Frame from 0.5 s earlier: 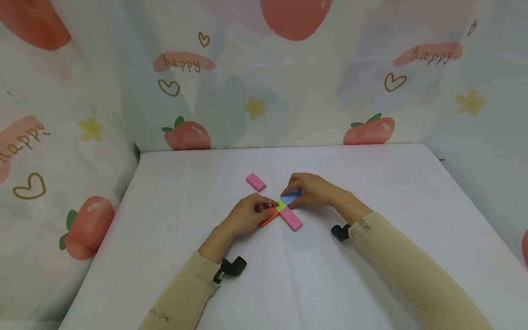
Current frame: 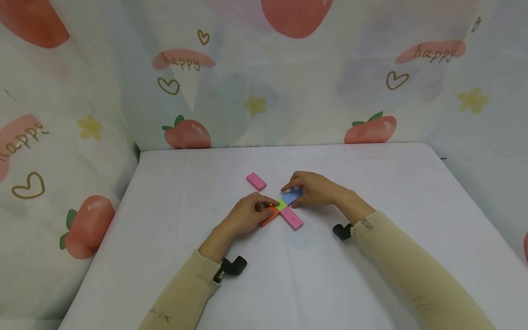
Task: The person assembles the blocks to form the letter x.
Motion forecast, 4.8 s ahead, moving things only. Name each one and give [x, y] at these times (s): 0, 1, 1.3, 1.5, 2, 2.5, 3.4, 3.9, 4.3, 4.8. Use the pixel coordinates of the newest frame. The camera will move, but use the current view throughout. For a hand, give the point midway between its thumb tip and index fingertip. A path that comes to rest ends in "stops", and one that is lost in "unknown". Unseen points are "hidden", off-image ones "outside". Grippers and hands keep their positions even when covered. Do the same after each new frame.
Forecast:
left hand: [285, 208] [284, 208] [284, 208] [284, 208] [284, 207] [284, 208] [281, 205] [269, 193] [266, 187] [263, 183]
right hand: [295, 199] [295, 206] [296, 210] stops

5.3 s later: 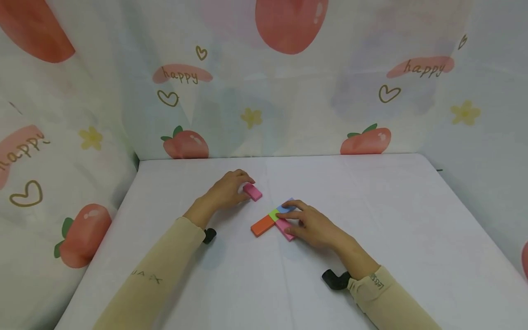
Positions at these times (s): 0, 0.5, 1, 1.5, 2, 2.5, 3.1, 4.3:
pink rectangular block: [252, 192] [252, 191] [253, 193] [253, 194] [255, 196] [259, 198] [263, 202] [265, 204]
left hand: [261, 190] [264, 192] [265, 195] [265, 196] [267, 198] [270, 201] [274, 203] [277, 207]

